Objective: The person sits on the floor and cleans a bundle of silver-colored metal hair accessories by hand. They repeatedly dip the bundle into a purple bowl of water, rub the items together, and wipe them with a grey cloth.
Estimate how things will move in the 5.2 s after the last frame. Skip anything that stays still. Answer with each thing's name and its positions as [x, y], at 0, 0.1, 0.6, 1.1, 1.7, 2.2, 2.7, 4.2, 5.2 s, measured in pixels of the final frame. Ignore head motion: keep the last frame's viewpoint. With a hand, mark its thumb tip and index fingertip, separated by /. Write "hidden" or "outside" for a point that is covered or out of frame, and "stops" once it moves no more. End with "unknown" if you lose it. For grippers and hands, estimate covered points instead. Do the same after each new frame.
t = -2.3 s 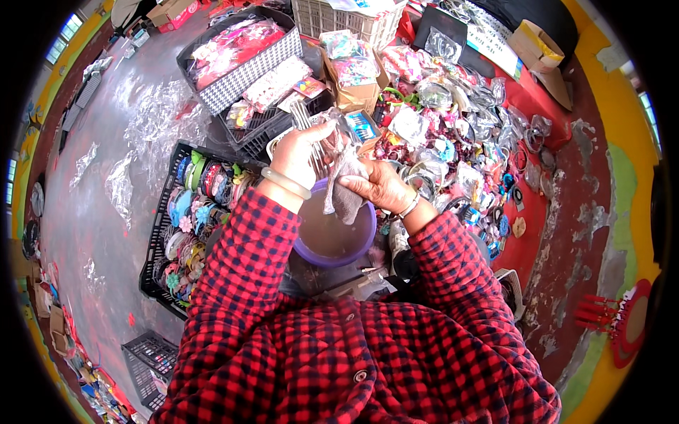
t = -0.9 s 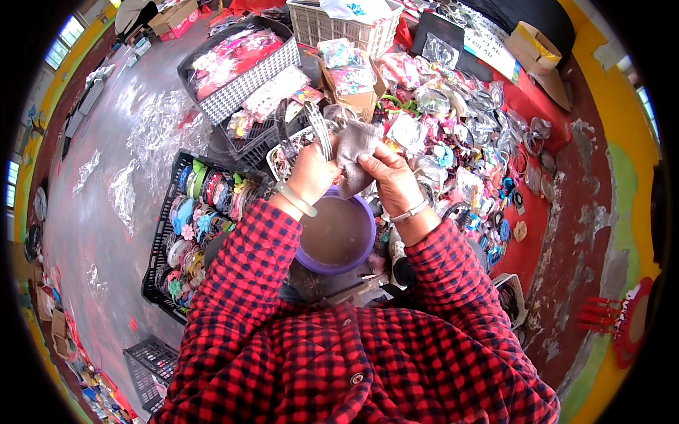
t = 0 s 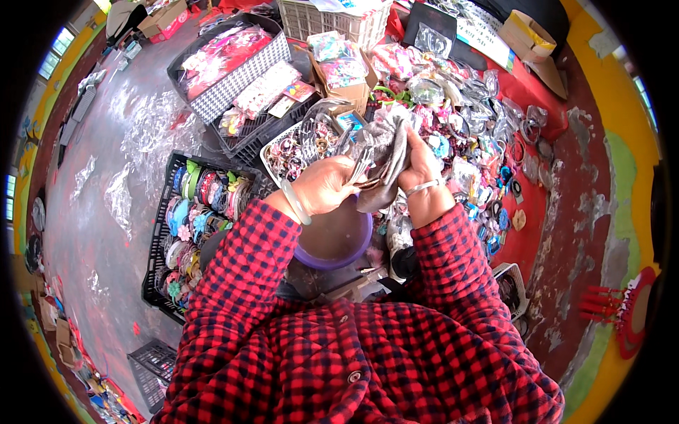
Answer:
grey cloth: [385, 164] [388, 163] [376, 146] [389, 148] [390, 148] [378, 150] [398, 149] [389, 147] [387, 145]
bundle of silver metal headbands: [359, 154] [359, 151] [333, 132] [349, 141] [351, 141] [343, 138] [352, 149] [339, 138] [339, 131]
bundle of pinkish-brown headbands: [378, 151] [379, 149] [363, 142] [377, 156] [378, 155] [366, 147] [378, 163] [370, 149] [370, 130]
left hand: [357, 186]/[363, 179] [357, 186]/[365, 180] [353, 171]/[354, 165] [359, 181]/[364, 177] [359, 185]/[359, 178] [354, 179]/[355, 173] [354, 191]/[356, 187] [362, 177]/[363, 170] [359, 168]/[362, 159]
right hand: [404, 123]/[390, 122] [403, 123]/[388, 120] [383, 140]/[378, 128] [411, 121]/[399, 118] [411, 119]/[397, 117] [398, 127]/[383, 124] [425, 118]/[408, 114] [410, 118]/[395, 114] [412, 119]/[391, 113]

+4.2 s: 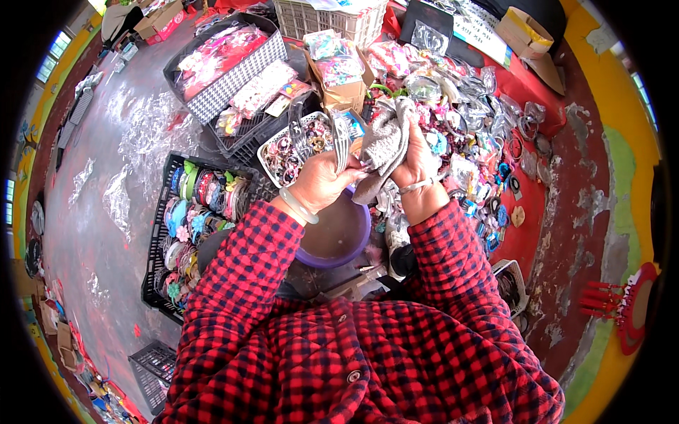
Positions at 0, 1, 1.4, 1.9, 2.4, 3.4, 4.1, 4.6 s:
grey cloth: [386, 144] [384, 142] [368, 146] [386, 139] [381, 137] [338, 169] [339, 172] [390, 132]
bundle of silver metal headbands: [336, 136] [336, 129] [330, 126] [335, 127] [335, 130] [292, 128] [271, 123] [256, 112]
bundle of pinkish-brown headbands: [367, 146] [367, 128] [357, 132] [366, 130] [364, 134] [330, 133] [321, 123] [309, 108]
left hand: [360, 175]/[361, 168] [356, 166]/[359, 157] [356, 160]/[350, 145] [348, 163]/[347, 157] [357, 164]/[357, 166] [315, 121]/[326, 127] [298, 118]/[308, 120] [308, 130]/[313, 126]
right hand: [408, 115]/[392, 111] [409, 116]/[388, 111] [384, 126]/[371, 122] [412, 117]/[392, 111] [401, 118]/[387, 116] [344, 178]/[350, 158] [344, 178]/[348, 166] [426, 112]/[396, 117]

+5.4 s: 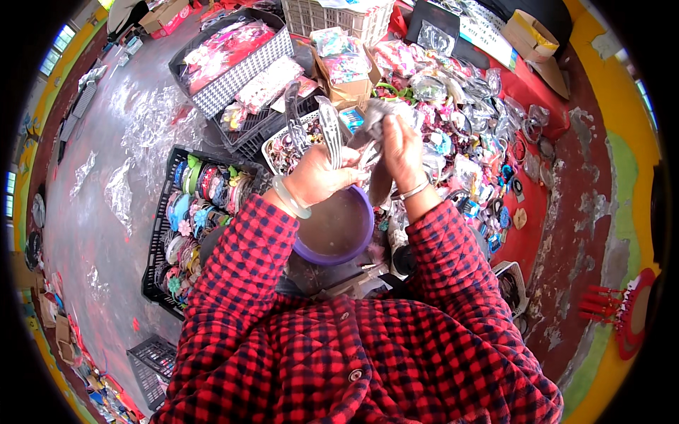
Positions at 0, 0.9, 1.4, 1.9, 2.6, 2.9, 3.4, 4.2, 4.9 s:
grey cloth: [378, 136] [356, 160] [401, 163] [375, 171] [417, 150] [396, 152] [387, 158] [392, 131] [356, 157]
bundle of silver metal headbands: [327, 127] [331, 141] [297, 132] [343, 133] [229, 114] [140, 182] [184, 246] [225, 129] [354, 119]
bundle of pinkish-brown headbands: [364, 154] [367, 159] [369, 162] [361, 152] [296, 91] [173, 169] [198, 225] hidden hidden
left hand: [363, 176]/[365, 175] [356, 181]/[364, 172] [341, 182]/[350, 169] [357, 182]/[363, 170] [278, 131]/[284, 130] [173, 182]/[180, 175] [206, 233]/[205, 240] [219, 127]/[230, 119] [351, 160]/[357, 151]
right hand: [388, 120]/[379, 121] [354, 159]/[368, 161] [411, 113]/[395, 135] [361, 147]/[373, 160] [432, 103]/[424, 119] [402, 114]/[401, 123] [386, 124]/[399, 142] [434, 112]/[409, 101] [367, 143]/[359, 136]

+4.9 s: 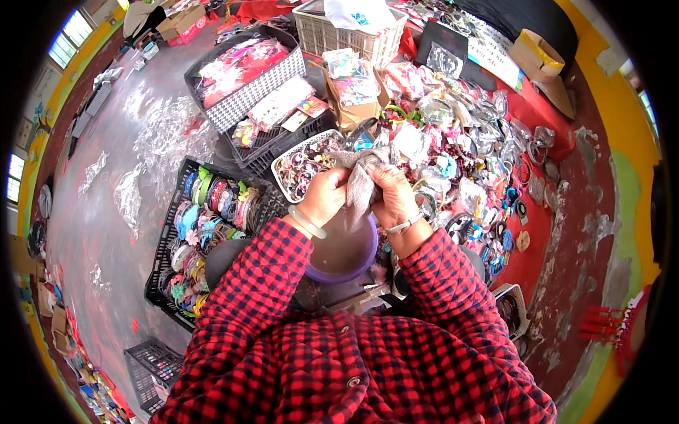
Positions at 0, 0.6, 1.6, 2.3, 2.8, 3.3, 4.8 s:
grey cloth: [361, 180] [395, 174] [358, 175] [371, 178] [370, 184] [408, 179] [382, 178]
bundle of silver metal headbands: [361, 143] [368, 158] [368, 148] [373, 152] [373, 156] [379, 174] [367, 160]
left hand: [356, 183]/[362, 174] [368, 201]/[371, 195] [353, 181]/[359, 174] [359, 189]/[364, 185] [362, 191]/[369, 186] [365, 207]/[368, 194] [362, 194]/[364, 184]
right hand: [371, 168]/[364, 161] [416, 144]/[405, 141] [359, 171]/[357, 164] [382, 158]/[375, 153] [381, 160]/[373, 157] [425, 141]/[412, 143] [402, 149]/[384, 146]

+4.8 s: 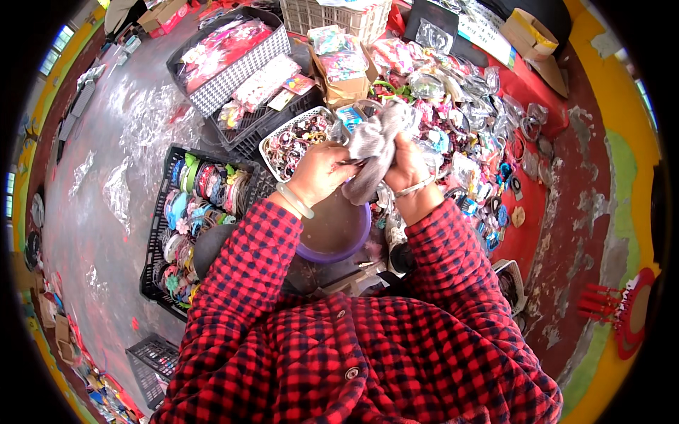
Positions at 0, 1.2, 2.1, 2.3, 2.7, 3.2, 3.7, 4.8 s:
grey cloth: [373, 151] [373, 158] [382, 152] [380, 151] [356, 159] [380, 147] [365, 144] [335, 187]
bundle of silver metal headbands: [358, 132] [358, 136] [362, 134] [361, 134] [355, 128] [360, 135] [361, 120] [312, 132]
left hand: [353, 168]/[355, 158] [360, 173]/[367, 166] [360, 173]/[363, 161] [362, 173]/[364, 167] [350, 162]/[355, 156] [359, 167]/[362, 161] [340, 148]/[341, 148] [283, 115]/[302, 117]
right hand: [394, 120]/[374, 118] [392, 120]/[372, 120] [405, 117]/[386, 114] [403, 117]/[386, 114] [370, 133]/[362, 124] [401, 119]/[385, 115] [379, 127]/[370, 123] [332, 185]/[325, 180]

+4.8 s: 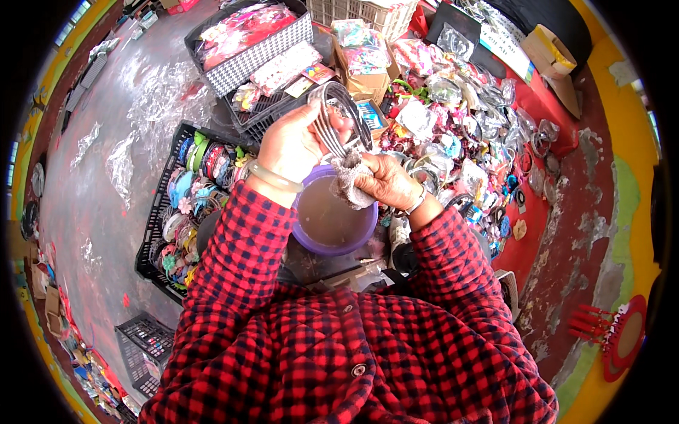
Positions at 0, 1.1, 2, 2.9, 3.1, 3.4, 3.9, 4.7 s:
grey cloth: [353, 180] [348, 191] [352, 142] [408, 128] [408, 133] [421, 117] [396, 132] [411, 128]
bundle of silver metal headbands: [337, 122] [292, 94] [340, 148] [378, 137] [381, 139] [382, 120] [377, 122] [391, 136]
left hand: [309, 101]/[329, 106] [253, 86]/[269, 87] [360, 139]/[371, 126] [370, 177]/[372, 177] [364, 181]/[373, 177] [364, 143]/[360, 123] [360, 144]/[350, 134] [376, 151]/[376, 162]
right hand: [351, 178]/[343, 172] [346, 186]/[340, 179] [397, 164]/[379, 148] [403, 127]/[395, 130] [409, 126]/[395, 125] [426, 116]/[413, 119] [369, 146]/[360, 142] [394, 139]/[384, 134]

